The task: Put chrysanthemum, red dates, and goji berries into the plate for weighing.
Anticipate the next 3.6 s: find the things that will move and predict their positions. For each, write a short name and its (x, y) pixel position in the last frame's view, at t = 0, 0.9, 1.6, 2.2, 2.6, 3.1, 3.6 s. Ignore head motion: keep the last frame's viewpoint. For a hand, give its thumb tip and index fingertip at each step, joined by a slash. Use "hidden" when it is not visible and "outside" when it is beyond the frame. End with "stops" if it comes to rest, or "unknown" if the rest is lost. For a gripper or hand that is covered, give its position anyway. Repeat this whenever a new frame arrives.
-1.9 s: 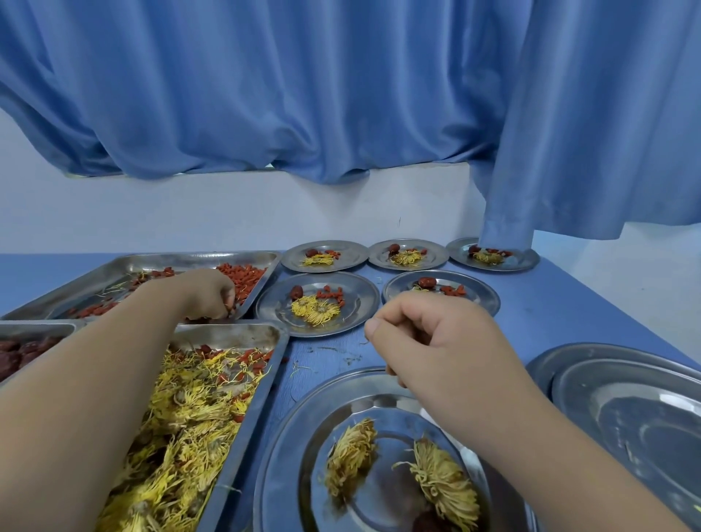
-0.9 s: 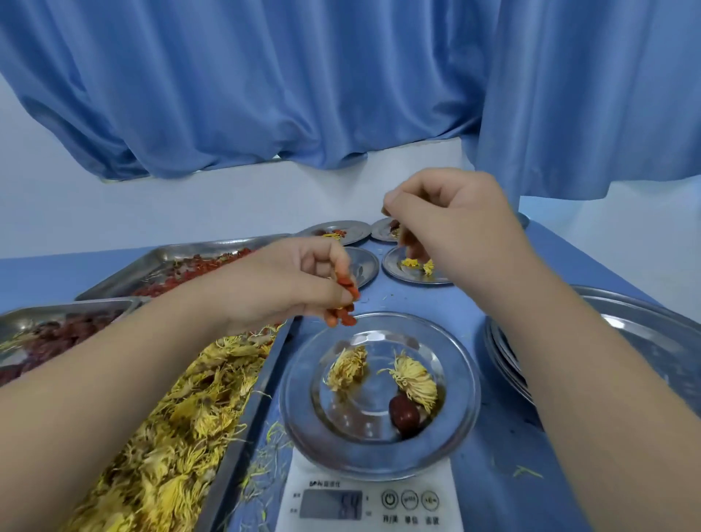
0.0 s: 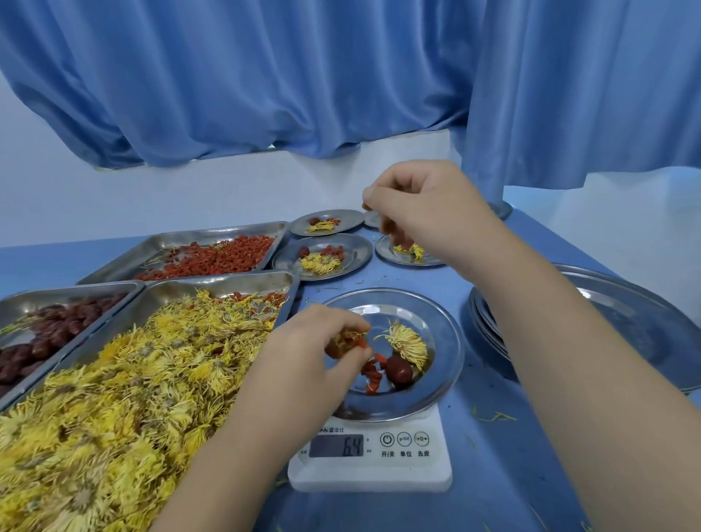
left hand: (367, 348)/(377, 325) (352, 344)/(366, 321) (340, 328)/(351, 304) (348, 335)/(369, 305) (335, 323)/(352, 293) (325, 327)/(353, 300) (314, 319)/(337, 290)
right hand: (366, 193)/(370, 211) (368, 279)/(380, 288) (442, 386)/(441, 394) (444, 390)/(441, 398) (449, 372)/(446, 370) (443, 378)/(443, 385) (445, 377)/(448, 386)

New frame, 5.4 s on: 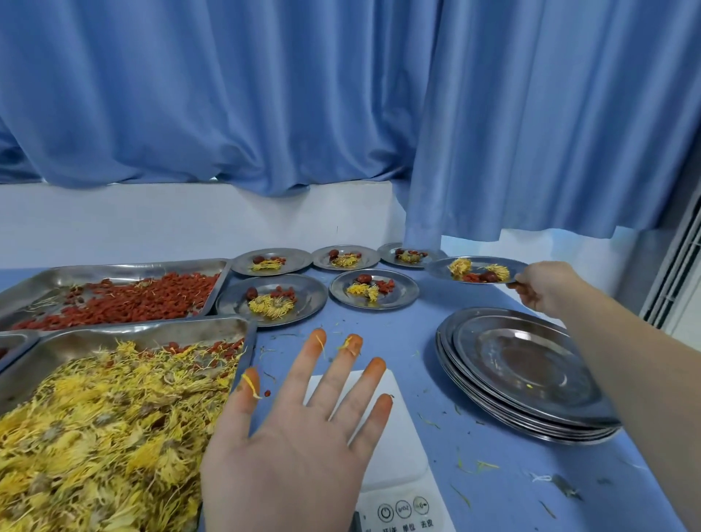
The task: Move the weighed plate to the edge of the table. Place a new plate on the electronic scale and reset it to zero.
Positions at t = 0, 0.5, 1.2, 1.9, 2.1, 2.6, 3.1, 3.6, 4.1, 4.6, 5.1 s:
round steel plate: (478, 271) (466, 276) (451, 282) (461, 287) stops
round steel plate: (537, 362) (537, 362) (537, 362) (537, 362) (537, 362) (535, 352) (528, 350) (379, 407) (363, 405) stops
pinch of goji berries: (473, 277) (463, 282) (450, 288) stops

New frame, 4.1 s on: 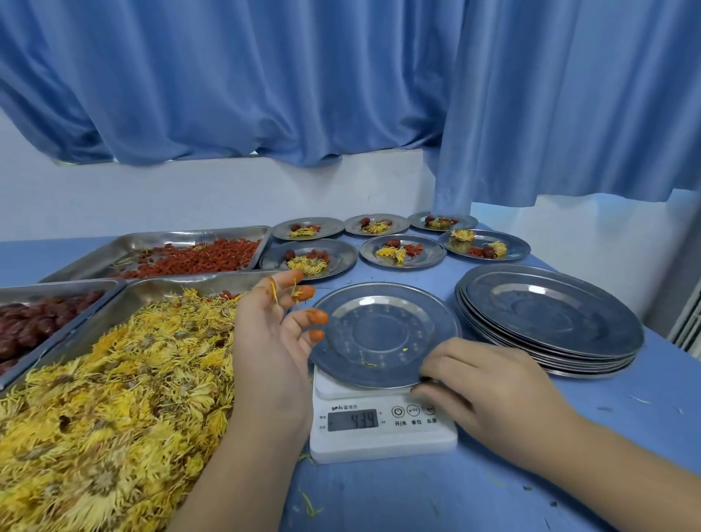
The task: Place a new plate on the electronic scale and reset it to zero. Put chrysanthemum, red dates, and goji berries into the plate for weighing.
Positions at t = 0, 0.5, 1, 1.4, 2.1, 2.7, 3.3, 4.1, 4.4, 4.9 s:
left hand: (277, 283)/(304, 270) (273, 279)/(306, 274) (282, 277)/(314, 273) (312, 282)/(332, 273) (315, 296)/(318, 276) (325, 297)/(327, 278) (343, 304)/(343, 280) (183, 296)/(194, 297) (224, 316)/(244, 295) (222, 301)/(229, 302)
right hand: (418, 381)/(429, 382) (451, 439)/(425, 400) (439, 446)/(422, 413) (432, 444)/(429, 418) (429, 427)/(439, 427) (450, 389)/(456, 405) (470, 360)/(460, 381) (396, 397)/(385, 413) (399, 399)/(388, 414) (401, 398)/(389, 407)

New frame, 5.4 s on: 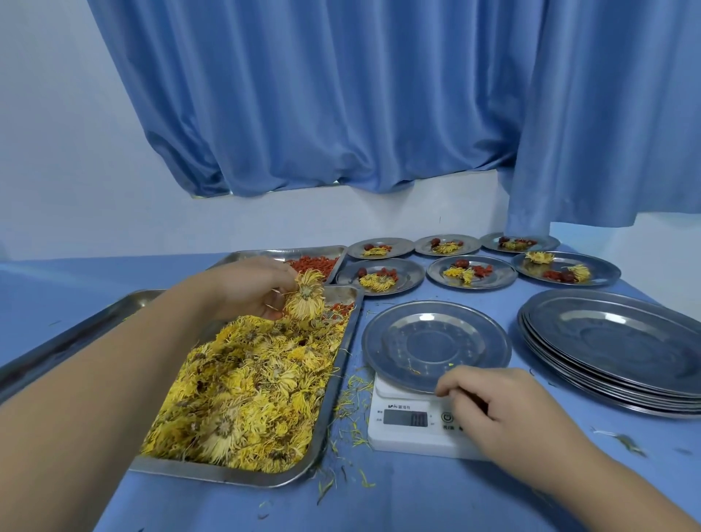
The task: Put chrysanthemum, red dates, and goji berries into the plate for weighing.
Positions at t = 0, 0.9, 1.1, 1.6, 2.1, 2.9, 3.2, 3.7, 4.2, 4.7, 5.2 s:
dried yellow chrysanthemum: (308, 296) (454, 351) stops
dried red date: hidden hidden hidden hidden hidden (183, 313) (281, 289) (407, 329) (426, 368) stops
left hand: (296, 286)/(291, 288) (444, 330)/(444, 320) (428, 312)/(425, 318) (322, 288)/(328, 296) (178, 309)/(179, 319) (185, 299)/(184, 308) (284, 270)/(294, 273) (425, 313)/(425, 310) (366, 291)/(375, 293) (276, 256)/(281, 253) (303, 268)/(309, 268)
right hand: (453, 395)/(440, 405) (487, 366)/(465, 370) (487, 367)/(465, 370) (390, 373)/(372, 375) (341, 387)/(334, 389) (353, 362)/(341, 367) (420, 325)/(401, 324) (458, 311)/(443, 307) (429, 309)/(413, 311) (384, 257)/(383, 274) (406, 257)/(408, 272)

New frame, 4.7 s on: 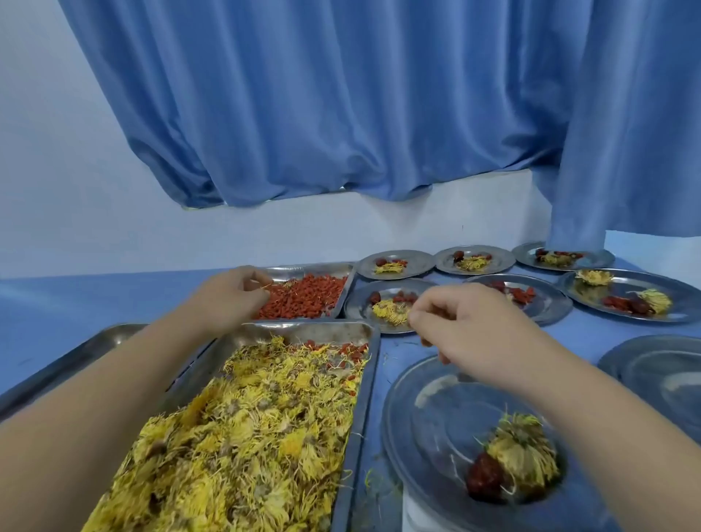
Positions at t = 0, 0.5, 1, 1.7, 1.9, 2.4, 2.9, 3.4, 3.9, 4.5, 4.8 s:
pinch of goji berries: hidden hidden hidden (307, 288) (313, 285) (455, 354) (465, 372) (462, 393) (468, 414) stops
left hand: (268, 292)/(274, 286) (305, 296)/(312, 293) (312, 311)/(319, 316) (305, 294)/(308, 291) (313, 293)/(314, 290) (450, 360)/(465, 350) (463, 363)/(478, 356) (475, 387)/(476, 371) (466, 364)/(464, 352) (447, 372)/(479, 348) (456, 370)/(488, 344)
right hand: (412, 308)/(413, 334) (441, 301)/(445, 323) (440, 300)/(445, 321) (447, 294)/(452, 318) (451, 292)/(456, 314) (474, 257)/(468, 276) (482, 245)/(473, 264) (468, 260)/(466, 282) (456, 284)/(460, 306) (471, 286)/(477, 306) (487, 284)/(481, 294)

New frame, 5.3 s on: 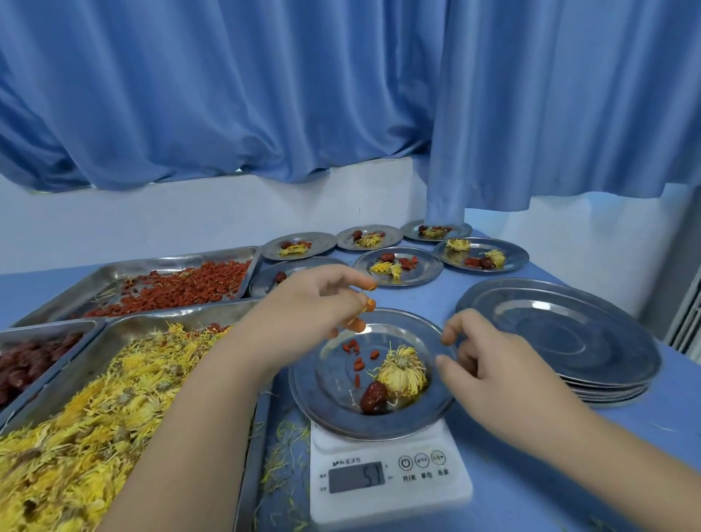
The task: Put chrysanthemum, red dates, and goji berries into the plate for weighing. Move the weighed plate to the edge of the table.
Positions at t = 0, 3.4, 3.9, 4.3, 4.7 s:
round steel plate: (373, 372) hidden (292, 243) stops
dried yellow chrysanthemum: (402, 372) hidden (298, 248) stops
dried red date: (375, 397) hidden (281, 248) stops

